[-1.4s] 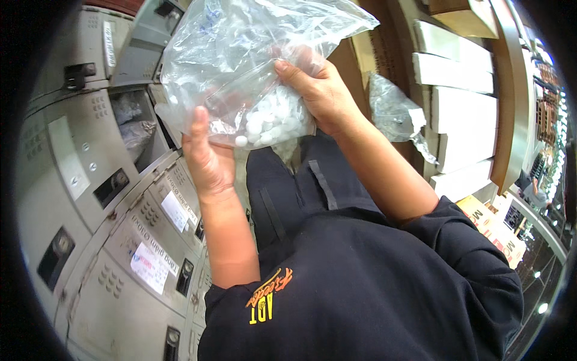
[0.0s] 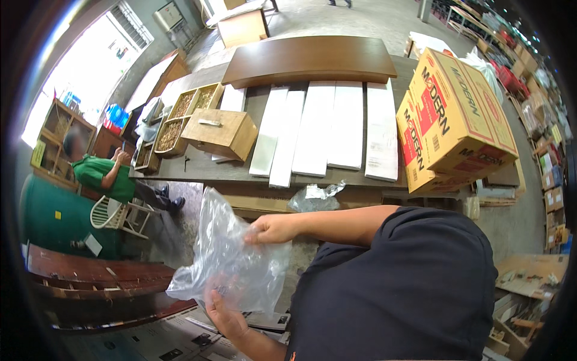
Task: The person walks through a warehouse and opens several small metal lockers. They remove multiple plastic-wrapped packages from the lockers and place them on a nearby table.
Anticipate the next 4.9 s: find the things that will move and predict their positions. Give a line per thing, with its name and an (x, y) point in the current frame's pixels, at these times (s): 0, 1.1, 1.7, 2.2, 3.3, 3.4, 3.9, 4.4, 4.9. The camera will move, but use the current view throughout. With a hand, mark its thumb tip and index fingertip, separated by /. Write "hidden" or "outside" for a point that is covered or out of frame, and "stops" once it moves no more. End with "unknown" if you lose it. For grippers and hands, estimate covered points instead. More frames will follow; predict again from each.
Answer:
clear plastic bag of small white pieces: (233, 260) (260, 233) (206, 237) (189, 268) (214, 268) (214, 269) (225, 268) (226, 276) (225, 276)
left hand: (214, 295)/(213, 281) (231, 258)/(239, 239) (212, 276)/(212, 259) (211, 312)/(217, 284) (180, 286)/(183, 288) (181, 288)/(182, 290) (206, 300)/(204, 300) (219, 312)/(214, 313) (213, 317)/(210, 315)
right hand: (242, 244)/(243, 248) (249, 215)/(230, 203) (263, 243)/(263, 256) (228, 249)/(215, 247) (240, 233)/(232, 235) (238, 230)/(233, 235) (242, 229)/(239, 236) stops

